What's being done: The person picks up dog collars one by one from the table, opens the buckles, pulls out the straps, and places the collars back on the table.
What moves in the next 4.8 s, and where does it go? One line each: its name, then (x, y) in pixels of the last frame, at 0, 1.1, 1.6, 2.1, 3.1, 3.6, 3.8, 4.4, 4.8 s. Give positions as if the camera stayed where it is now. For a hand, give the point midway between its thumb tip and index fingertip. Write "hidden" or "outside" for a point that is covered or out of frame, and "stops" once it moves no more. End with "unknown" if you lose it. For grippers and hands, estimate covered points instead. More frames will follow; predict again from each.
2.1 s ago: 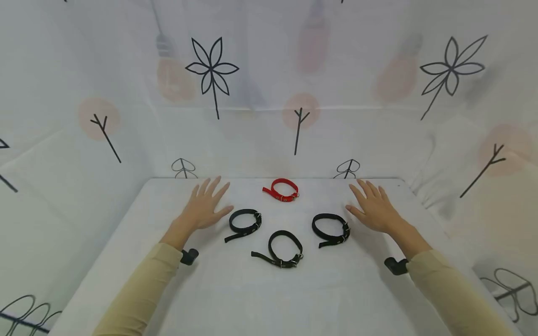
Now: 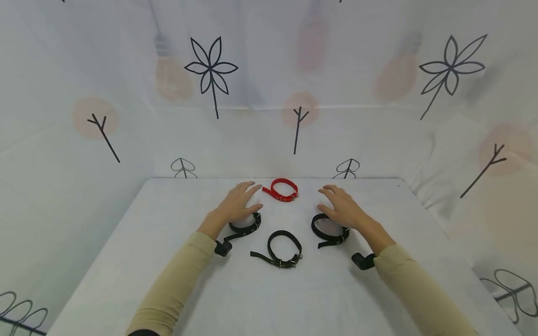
red dog collar: (283, 190) (283, 190) (283, 190) (283, 190) (285, 192) (289, 194) (288, 196) (286, 203) (285, 206)
right hand: (326, 199) (309, 197) (303, 198) stops

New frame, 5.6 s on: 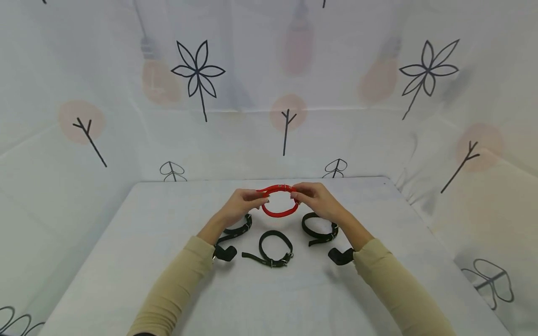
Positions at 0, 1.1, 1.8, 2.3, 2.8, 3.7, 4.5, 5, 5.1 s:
left hand: (276, 200) (284, 199) (289, 197) (287, 195) (284, 192) (286, 193) (283, 190) (276, 187) (275, 186)
right hand: (298, 196) (297, 193) (291, 200) (289, 198) (291, 194) (294, 191) (296, 187) (304, 185) (304, 184)

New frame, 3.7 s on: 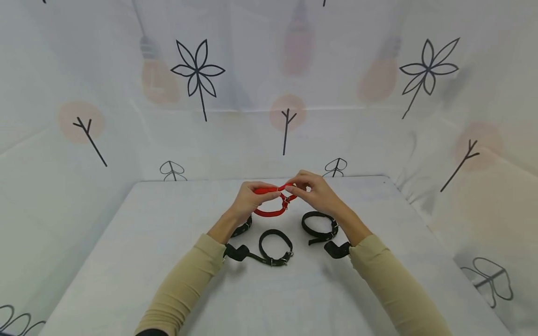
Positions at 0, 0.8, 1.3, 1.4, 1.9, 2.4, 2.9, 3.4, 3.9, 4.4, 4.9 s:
left hand: (286, 192) (283, 189) (276, 186) (275, 185) (275, 185) (287, 191) (290, 196) (286, 197) (284, 197) (285, 193) (293, 198)
right hand: (294, 190) (296, 187) (303, 184) (303, 183) (306, 176) (302, 177) (293, 186) (292, 187) (292, 185) (292, 186) (287, 185)

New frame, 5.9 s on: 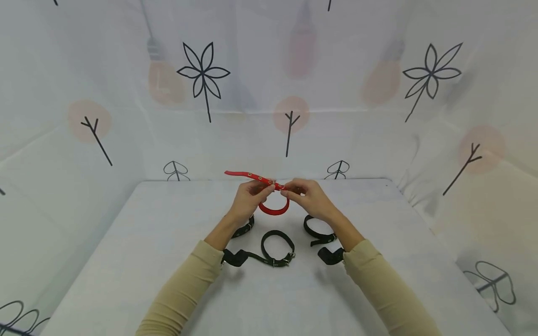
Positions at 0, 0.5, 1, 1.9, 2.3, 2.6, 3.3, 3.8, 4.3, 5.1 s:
red dog collar: (271, 193) (272, 196) (272, 194) (279, 201) (278, 203) (279, 205) (280, 205) (285, 206) (282, 207) (279, 202)
left hand: (282, 185) (283, 191) (277, 184) (281, 189) (280, 189) (282, 192) (281, 191) (276, 198) (266, 186) (237, 180)
right hand: (289, 193) (290, 196) (295, 196) (291, 194) (290, 195) (288, 194) (294, 197) (303, 196) (305, 195) (327, 183)

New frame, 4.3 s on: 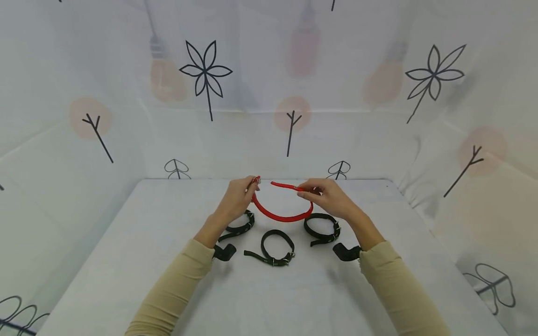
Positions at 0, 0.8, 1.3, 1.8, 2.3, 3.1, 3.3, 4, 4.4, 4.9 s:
red dog collar: (283, 207) (280, 202) (285, 189) stops
left hand: (267, 186) (239, 180) (234, 182) (228, 186) (226, 185) (236, 183) (235, 184) (230, 189) (235, 195) (235, 203)
right hand: (306, 195) (328, 183) (335, 180) (335, 179) (330, 182) (325, 179) (324, 182) (338, 185) (340, 187) (330, 194)

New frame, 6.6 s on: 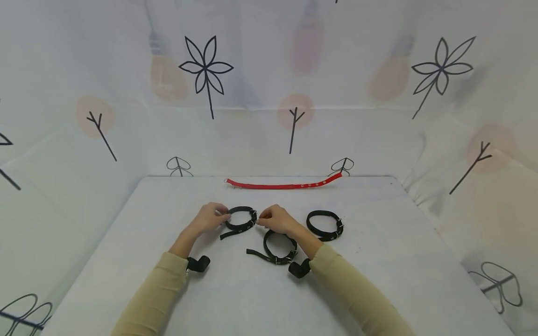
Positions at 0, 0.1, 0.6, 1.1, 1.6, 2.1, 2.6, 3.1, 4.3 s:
black dog collar: (240, 220) (241, 220) (243, 218) (251, 208) (263, 207) (267, 209) (266, 205) (269, 200) (274, 196)
left hand: (236, 215) (237, 215) (238, 214) (246, 208) (258, 211) (270, 219) (274, 223) (277, 218) (270, 202)
right hand: (265, 222) (264, 222) (264, 218) (270, 209) (280, 203) (283, 202) (280, 201) (286, 203) (298, 195)

